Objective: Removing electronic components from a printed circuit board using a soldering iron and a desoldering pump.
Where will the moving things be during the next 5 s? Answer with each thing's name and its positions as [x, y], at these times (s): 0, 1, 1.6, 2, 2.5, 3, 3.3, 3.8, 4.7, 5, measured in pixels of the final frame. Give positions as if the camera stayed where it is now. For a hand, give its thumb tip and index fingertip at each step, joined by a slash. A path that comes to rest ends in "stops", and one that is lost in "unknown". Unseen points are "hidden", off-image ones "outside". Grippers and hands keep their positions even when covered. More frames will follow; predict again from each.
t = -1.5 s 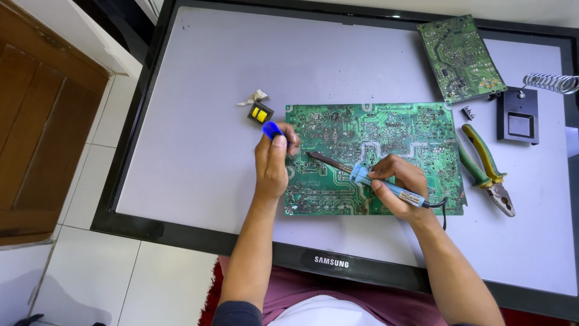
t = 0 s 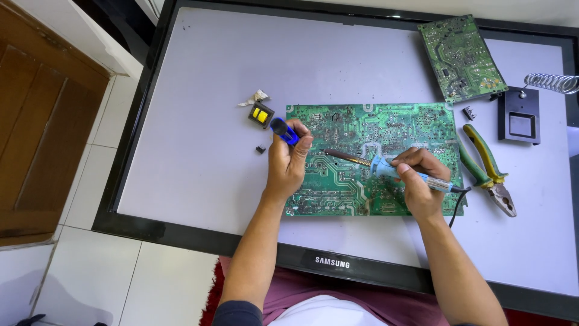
light blue soldering iron: [387, 169] [370, 171] [367, 173] [370, 173] [385, 166] [392, 155] [378, 169] [383, 165] [393, 158] [383, 162]
blue desoldering pump: [288, 135] [270, 141] [268, 137] [274, 136] [277, 136] [278, 133] [267, 149] [272, 150] [282, 139] [275, 135]
left hand: [309, 137]/[306, 134] [261, 131]/[282, 149] [264, 135]/[280, 132] [280, 137]/[286, 131] [288, 138]/[292, 134] [297, 135]/[295, 132] [238, 153]/[281, 155] [253, 138]/[281, 165] [281, 137]/[298, 139] [273, 130]/[291, 133]
right hand: [401, 165]/[401, 170] [378, 169]/[380, 172] [374, 170]/[376, 174] [379, 168]/[382, 176] [400, 159]/[401, 169] [420, 151]/[405, 153] [400, 161]/[388, 161] [400, 157]/[393, 155] [417, 143]/[410, 153] [403, 151]/[398, 158]

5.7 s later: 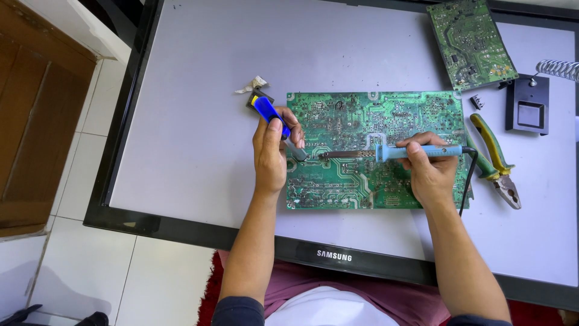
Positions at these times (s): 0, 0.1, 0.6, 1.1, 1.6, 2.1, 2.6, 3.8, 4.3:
light blue soldering iron: [390, 153] [392, 152] [389, 151] [388, 152] [388, 153] [388, 155] [388, 154] [386, 159] [377, 131]
left hand: [277, 119]/[295, 120] [278, 119]/[295, 120] [267, 122]/[286, 123] [266, 125]/[286, 124] [267, 126]/[287, 126] [269, 126]/[289, 127] [273, 127]/[293, 127] [281, 130]/[300, 131] [273, 128]/[293, 128]
right hand: [411, 143]/[407, 149] [414, 141]/[409, 148] [406, 140]/[405, 148] [405, 140]/[404, 147] [405, 139]/[403, 149] [407, 140]/[404, 153] [407, 140]/[405, 152] [404, 146]/[400, 159] [383, 113]/[388, 125]

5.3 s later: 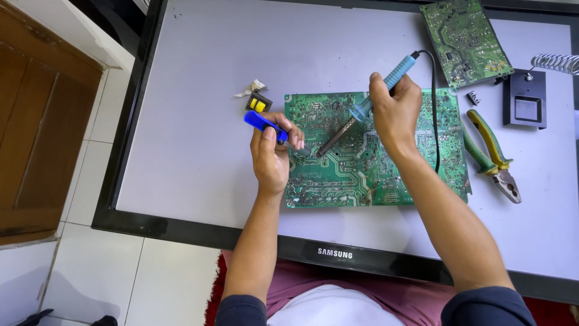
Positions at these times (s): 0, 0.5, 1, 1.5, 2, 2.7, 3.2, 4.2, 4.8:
light blue soldering iron: [366, 106] [369, 117] [385, 131] [384, 132] [381, 145] [382, 138] [449, 124] [396, 134] [390, 136]
blue desoldering pump: [275, 131] [277, 131] [274, 130] [271, 130] [269, 130] [270, 129] [287, 132] [284, 132] [288, 136]
left hand: [269, 127]/[288, 127] [270, 127]/[289, 126] [267, 126]/[286, 125] [265, 126]/[283, 124] [261, 125]/[280, 124] [264, 126]/[282, 125] [287, 130]/[302, 131] [289, 137]/[302, 134] [285, 139]/[307, 140]
right hand: [379, 77]/[377, 94] [379, 90]/[377, 105] [401, 114]/[396, 117] [400, 128]/[404, 120] [397, 152]/[400, 145] [401, 126]/[407, 130] [486, 97]/[482, 112] [422, 119]/[425, 116] [414, 123]/[420, 121]

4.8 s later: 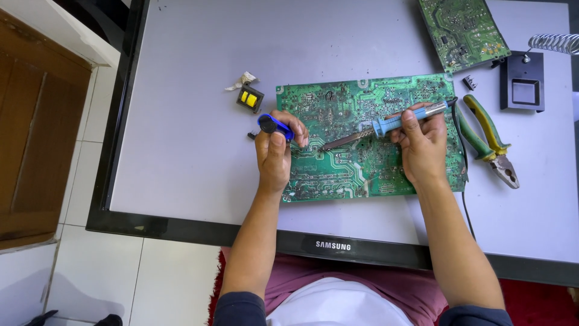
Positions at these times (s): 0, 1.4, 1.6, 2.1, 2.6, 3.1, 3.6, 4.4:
light blue soldering iron: [385, 126] [389, 134] [390, 135] [391, 140] [392, 133] [390, 133] [390, 133] [392, 142]
blue desoldering pump: [280, 129] [273, 140] [273, 139] [283, 131] [275, 138] [290, 129] [286, 127] [278, 128]
left hand: [276, 134]/[299, 133] [241, 147]/[290, 148] [238, 147]/[289, 150] [277, 140]/[301, 136] [260, 131]/[289, 150] [290, 128]/[306, 135] [285, 123]/[302, 130] [277, 123]/[294, 130]
right hand: [410, 112]/[415, 109] [406, 125]/[423, 121] [404, 126]/[424, 121] [404, 124]/[421, 118] [414, 118]/[423, 117] [409, 119]/[422, 117] [405, 119]/[422, 121] [408, 118]/[421, 144]

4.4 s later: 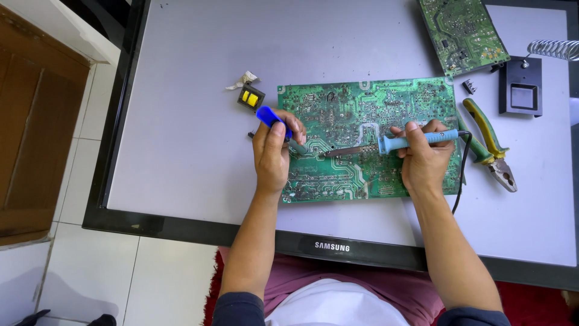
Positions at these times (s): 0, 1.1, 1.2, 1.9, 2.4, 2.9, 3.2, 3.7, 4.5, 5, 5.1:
light blue soldering iron: [393, 144] [394, 141] [394, 142] [391, 142] [390, 143] [391, 142] [391, 142] [397, 139] [417, 138] [411, 139] [411, 137]
blue desoldering pump: [280, 128] [275, 130] [276, 130] [279, 131] [280, 132] [281, 132] [283, 133] [288, 133] [283, 127] [288, 151] [291, 137]
left hand: [279, 123]/[296, 130] [274, 127]/[293, 133] [274, 127]/[293, 133] [277, 128]/[296, 133] [279, 130]/[297, 135] [279, 130]/[297, 136] [281, 130]/[299, 136] [288, 131]/[304, 137] [302, 130]/[307, 129] [272, 147]/[299, 166] [286, 135]/[306, 152]
right hand: [409, 120]/[421, 146] [414, 120]/[422, 142] [413, 121]/[421, 142] [411, 121]/[419, 141] [409, 122]/[417, 142] [410, 122]/[417, 141] [410, 122]/[417, 141] [418, 118]/[424, 139] [442, 116]/[444, 137] [437, 117]/[439, 136] [436, 116]/[438, 135]

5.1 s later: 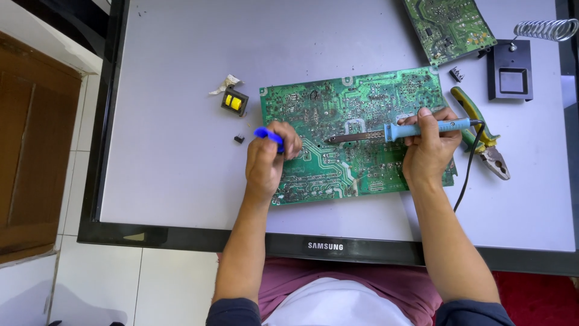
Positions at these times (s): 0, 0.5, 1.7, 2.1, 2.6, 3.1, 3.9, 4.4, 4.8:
light blue soldering iron: [399, 131] [398, 129] [397, 132] [397, 132] [406, 132] [420, 128] [408, 124] stops
blue desoldering pump: [273, 140] [273, 129] [290, 115] [294, 116] [300, 116] [317, 118] [288, 126] [291, 114] [291, 113]
left hand: [267, 139]/[290, 154] [266, 128]/[291, 126] [289, 114]/[310, 111] [293, 115]/[312, 112] [302, 117]/[322, 115] [331, 126]/[335, 118] [261, 125]/[303, 140] [293, 112]/[308, 119] [288, 111]/[308, 113]
right hand: [423, 109]/[426, 127] [417, 107]/[424, 125] [415, 112]/[426, 128] [416, 113]/[426, 129] [427, 113]/[436, 130] [446, 106]/[449, 121] [440, 101]/[442, 108] [430, 103]/[440, 106] [426, 105]/[440, 105]

